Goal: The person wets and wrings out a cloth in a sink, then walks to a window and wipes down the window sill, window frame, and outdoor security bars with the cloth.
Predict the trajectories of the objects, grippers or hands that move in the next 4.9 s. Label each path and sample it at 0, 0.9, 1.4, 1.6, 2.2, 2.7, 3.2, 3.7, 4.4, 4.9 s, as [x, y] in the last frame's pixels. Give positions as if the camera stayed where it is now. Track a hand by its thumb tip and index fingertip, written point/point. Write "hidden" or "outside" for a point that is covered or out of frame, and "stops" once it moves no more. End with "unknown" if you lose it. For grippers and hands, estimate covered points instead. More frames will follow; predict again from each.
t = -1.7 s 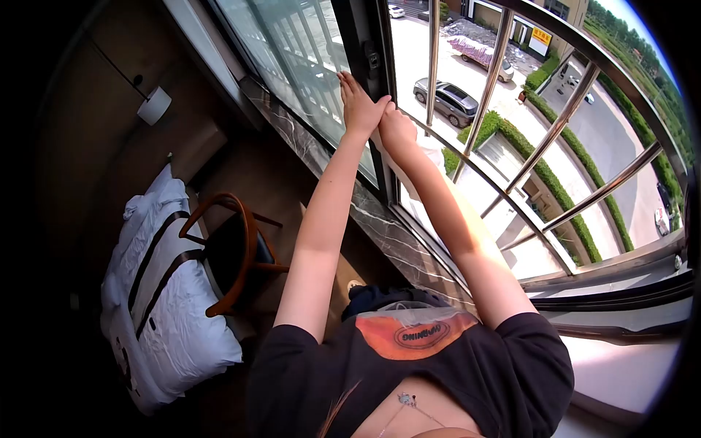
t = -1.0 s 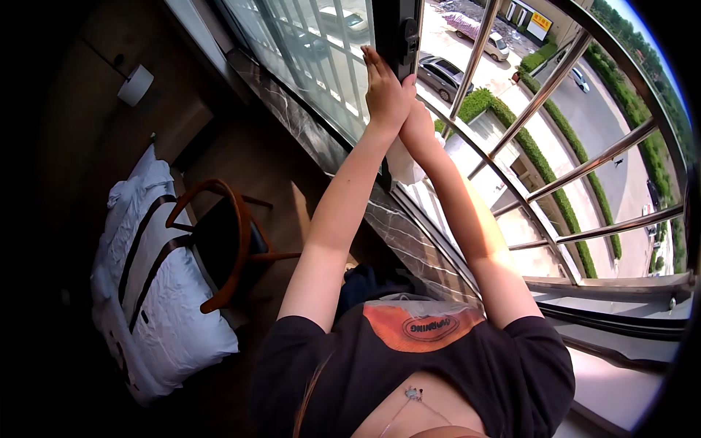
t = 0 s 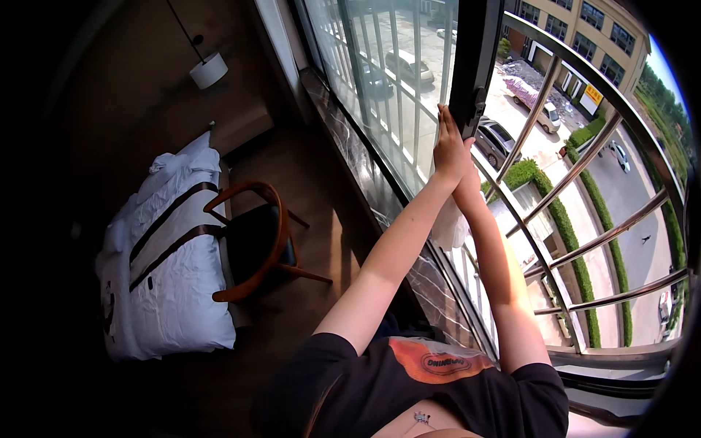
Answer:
white cloth: [449, 224] [367, 197] [299, 163] [298, 147] [292, 98] [282, 76] [288, 53] [306, 36] [304, 32] [302, 29]
black-framed sliding window pane: [394, 77] [440, 85] [440, 85] [440, 85] [440, 85] [440, 85] [440, 85] [440, 85] [301, 11] [295, 10]
left hand: [471, 139]/[441, 105] [363, 178]/[367, 182] [299, 156]/[296, 159] [293, 139]/[291, 141] [287, 94]/[285, 93] [279, 79]/[281, 75] [288, 48]/[288, 48] [305, 27]/[308, 25] [309, 22]/[310, 23] [297, 22]/[299, 21]
right hand: [445, 162]/[460, 147] [372, 158]/[371, 166] [306, 161]/[308, 158] [305, 136]/[306, 133] [296, 87]/[300, 85] [283, 76]/[285, 71] [293, 53]/[295, 51] [309, 33]/[310, 33] [310, 33]/[312, 30] [305, 28]/[306, 25]

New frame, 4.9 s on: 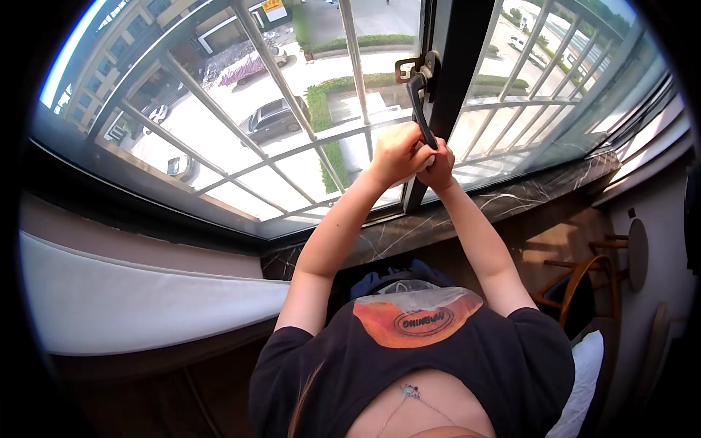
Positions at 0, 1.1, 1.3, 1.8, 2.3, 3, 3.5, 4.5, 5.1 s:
white cloth: [428, 160] [431, 183] [432, 184] [412, 194] [354, 210] [254, 237] [220, 249] [433, 233] [569, 294]
black-framed sliding window pane: [542, 93] [559, 99] [551, 98] [537, 106] [474, 104] [338, 117] [286, 125] [641, 116] [641, 116]
left hand: [440, 149]/[425, 143] [471, 147]/[476, 140] [464, 160]/[465, 145] [456, 185]/[447, 152] [382, 182]/[370, 166] [243, 200]/[237, 205] [198, 213]/[195, 221] [435, 243]/[437, 217] [568, 290]/[572, 282]
right hand: [409, 154]/[421, 139] [442, 136]/[452, 125] [437, 153]/[440, 149] [422, 159]/[426, 147] [356, 178]/[358, 172] [246, 215]/[253, 206] [211, 230]/[213, 224] [437, 239]/[439, 228] [571, 303]/[576, 293]

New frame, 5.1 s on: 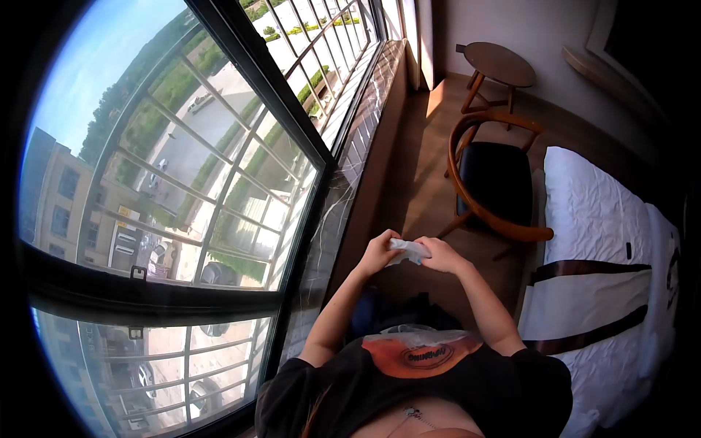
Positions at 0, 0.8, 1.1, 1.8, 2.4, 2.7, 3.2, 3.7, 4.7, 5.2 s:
white cloth: [409, 252] [397, 104] [402, 80] [411, 23] [388, 7] [371, 3] outside outside [357, 2] [356, 3]
left hand: [402, 251]/[398, 240] [392, 96]/[387, 94] [399, 74]/[393, 72] [411, 26]/[410, 20] [387, 7]/[387, 9] [374, 7]/[371, 9] [378, 11]/[377, 13] [374, 9]/[373, 10] [360, 6]/[350, 3] [357, 9]/[348, 6]
right hand: [421, 254]/[416, 240] [401, 97]/[402, 98] [403, 73]/[406, 73] [412, 22]/[410, 23] [386, 3]/[386, 3] outside outside outside [355, 0]/outside [354, 1]/outside

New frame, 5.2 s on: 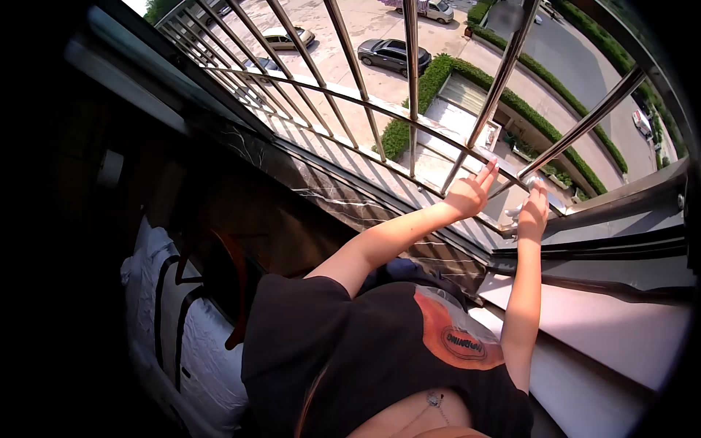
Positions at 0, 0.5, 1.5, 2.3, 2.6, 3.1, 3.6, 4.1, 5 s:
white cloth: [522, 203] [541, 203] [537, 204] [513, 176] [500, 171] [488, 164] [497, 166] [479, 163] [470, 171]
left hand: [483, 196]/[490, 169] [490, 197]/[497, 167] [487, 196]/[496, 167] [491, 190]/[495, 178] [487, 187]/[492, 178] [477, 185]/[482, 178] [484, 189]/[487, 183] [467, 172]/[479, 173] [463, 185]/[466, 176]
right hand: [531, 198]/[537, 180] [543, 206]/[554, 193] [539, 206]/[551, 194] [509, 184]/[521, 169] [500, 178]/[507, 162] [485, 179]/[491, 157] [494, 178]/[501, 162] [473, 174]/[483, 153] [481, 169]/[484, 152]

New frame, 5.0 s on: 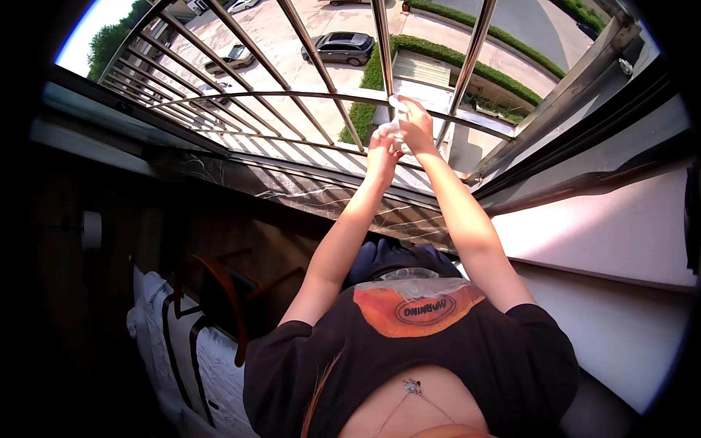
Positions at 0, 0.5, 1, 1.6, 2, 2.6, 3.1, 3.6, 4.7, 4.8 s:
white cloth: [393, 120] [418, 160] [370, 123] [332, 104] [356, 98] [335, 96] [373, 103] [332, 99] [330, 108] [324, 108]
left hand: [391, 135]/[392, 127] [399, 183]/[411, 174] [346, 161]/[349, 146] [321, 149]/[323, 135] [345, 135]/[349, 116] [328, 135]/[333, 116] [360, 152]/[371, 133] [322, 135]/[329, 125] [303, 128]/[305, 120] [302, 124]/[305, 116]
right hand: [403, 114]/[402, 98] [425, 156]/[417, 141] [373, 128]/[383, 112] [331, 103]/[343, 88] [355, 110]/[360, 93] [332, 109]/[343, 89] [371, 115]/[378, 96] [329, 109]/[339, 90] [326, 112]/[339, 90] [320, 118]/[335, 96]

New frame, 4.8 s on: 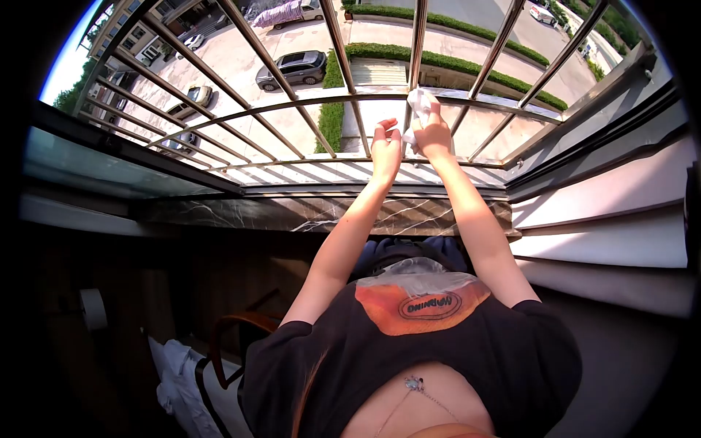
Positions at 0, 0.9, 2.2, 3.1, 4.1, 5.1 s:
white cloth: [417, 111] [372, 99] [356, 100] [356, 100] [386, 217] [308, 150]
left hand: [396, 130]/[394, 120] [373, 117]/[374, 111] [354, 120]/[363, 116] [349, 129]/[358, 122] [379, 226]/[380, 219] [297, 180]/[305, 161]
right hand: [416, 122]/[428, 97] [374, 107]/[379, 89] [358, 112]/[361, 90] [353, 112]/[359, 90] [389, 221]/[393, 197] [303, 160]/[316, 144]

